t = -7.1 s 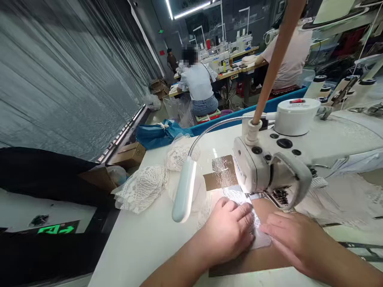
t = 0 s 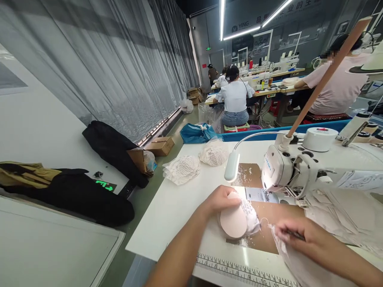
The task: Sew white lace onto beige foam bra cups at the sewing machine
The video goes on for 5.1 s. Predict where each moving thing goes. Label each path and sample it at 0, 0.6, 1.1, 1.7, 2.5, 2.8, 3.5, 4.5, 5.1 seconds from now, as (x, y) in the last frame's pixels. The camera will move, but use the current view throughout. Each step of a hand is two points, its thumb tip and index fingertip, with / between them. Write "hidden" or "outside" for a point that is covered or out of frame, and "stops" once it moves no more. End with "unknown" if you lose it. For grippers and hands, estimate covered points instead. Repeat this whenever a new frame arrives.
beige foam bra cup with white lace: (238, 219) (246, 227) (246, 229) (247, 239) (250, 244) (238, 237) (254, 238) (254, 241) (263, 246)
small black thread snips: (294, 234) (272, 216) (272, 218) (270, 217) (270, 221) (266, 213) (272, 213) (269, 220) (268, 218)
left hand: (241, 203)/(238, 204) (241, 215)/(245, 211) (254, 222)/(253, 197) (260, 220)/(261, 223) (259, 229)/(259, 226) (241, 219)/(244, 210) (258, 221)/(259, 221) (264, 224)/(254, 226) (258, 230)/(258, 225)
right hand: (275, 228)/(277, 234) (261, 217)/(264, 228) (261, 219)/(266, 229) (264, 218)/(255, 212) (259, 217)/(258, 222) (261, 217)/(265, 232) (263, 211)/(256, 205) (263, 219)/(260, 223) (259, 218)/(259, 224)

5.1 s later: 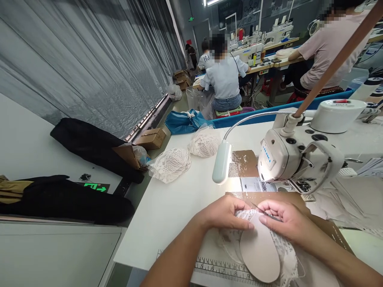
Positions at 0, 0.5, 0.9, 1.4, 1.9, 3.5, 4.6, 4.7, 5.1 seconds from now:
beige foam bra cup with white lace: (262, 249) (253, 242) (249, 239) (249, 241) (250, 247) (260, 233) (262, 218) (263, 216) (259, 205)
small black thread snips: (267, 214) (266, 213) (270, 213) (266, 213) (262, 214) hidden (282, 211) (275, 213) (271, 207)
left hand: (257, 230)/(255, 222) (257, 221)/(255, 219) (256, 218)/(258, 214) (260, 222)/(249, 224) (263, 228)/(248, 228) (255, 210)/(256, 219) (265, 219)/(262, 201) (265, 216)/(263, 196) (263, 207)/(264, 187)
right hand: (257, 215)/(257, 220) (257, 213)/(259, 222) (266, 216)/(255, 207) (262, 214)/(259, 218) (257, 211)/(258, 219) unknown

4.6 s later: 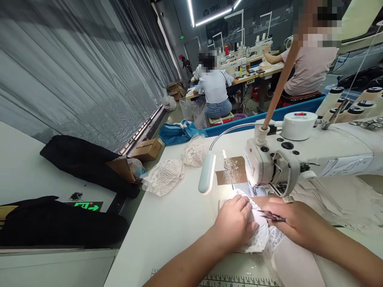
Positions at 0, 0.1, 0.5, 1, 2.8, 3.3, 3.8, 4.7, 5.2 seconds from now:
beige foam bra cup with white lace: (293, 263) (293, 263) (293, 263) (293, 263) (180, 181) (188, 158) hidden hidden hidden
beige foam bra cup with white lace: (254, 225) (255, 222) (251, 211) (246, 205) (142, 185) (161, 177) hidden hidden hidden
small black thread snips: (271, 216) (266, 218) (262, 212) (265, 215) (200, 178) hidden hidden (336, 256) (333, 257)
left hand: (257, 226)/(254, 207) (257, 222)/(254, 202) (255, 213)/(254, 193) (246, 207)/(254, 196) (154, 192)/(157, 193) (169, 188)/(163, 171) (259, 258)/(261, 236) (353, 203)/(346, 176) (342, 212)/(343, 175)
right hand: (272, 216)/(268, 220) (274, 218)/(261, 216) (276, 217)/(260, 210) (277, 216)/(262, 212) (195, 181)/(191, 174) (204, 180)/(201, 176) (305, 251)/(282, 241) (333, 266)/(315, 247) (349, 271)/(315, 248)

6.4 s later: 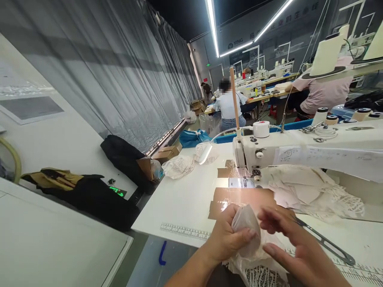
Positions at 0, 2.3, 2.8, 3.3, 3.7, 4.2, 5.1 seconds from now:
beige foam bra cup with white lace: (245, 227) (198, 189) (188, 189) stops
beige foam bra cup with white lace: (254, 257) hidden (225, 243) (225, 230) (230, 228) (231, 205) (230, 208)
left hand: (255, 234)/(248, 220) (204, 210)/(205, 200) (223, 266)/(238, 239) (209, 247)/(226, 220) (224, 242)/(238, 227) (232, 218)/(233, 214) (231, 202)/(229, 211)

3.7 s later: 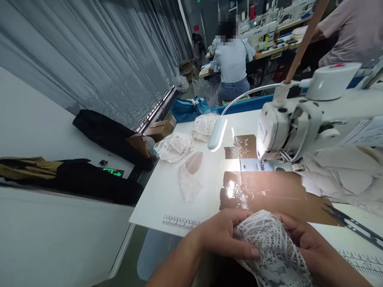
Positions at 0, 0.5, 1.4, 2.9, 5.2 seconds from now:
beige foam bra cup with white lace: (191, 175) (191, 175) (191, 175) (191, 175) (191, 205)
beige foam bra cup with white lace: (272, 249) (267, 211) (263, 212) (250, 176) (211, 174)
left hand: (261, 264)/(269, 229) (269, 228)/(262, 213) (261, 201)/(254, 208) (267, 185)/(265, 191) (185, 180)/(195, 188)
right hand: (271, 258)/(259, 232) (286, 202)/(280, 222) (264, 200)/(264, 205) (280, 189)/(265, 186) (261, 223)/(241, 190)

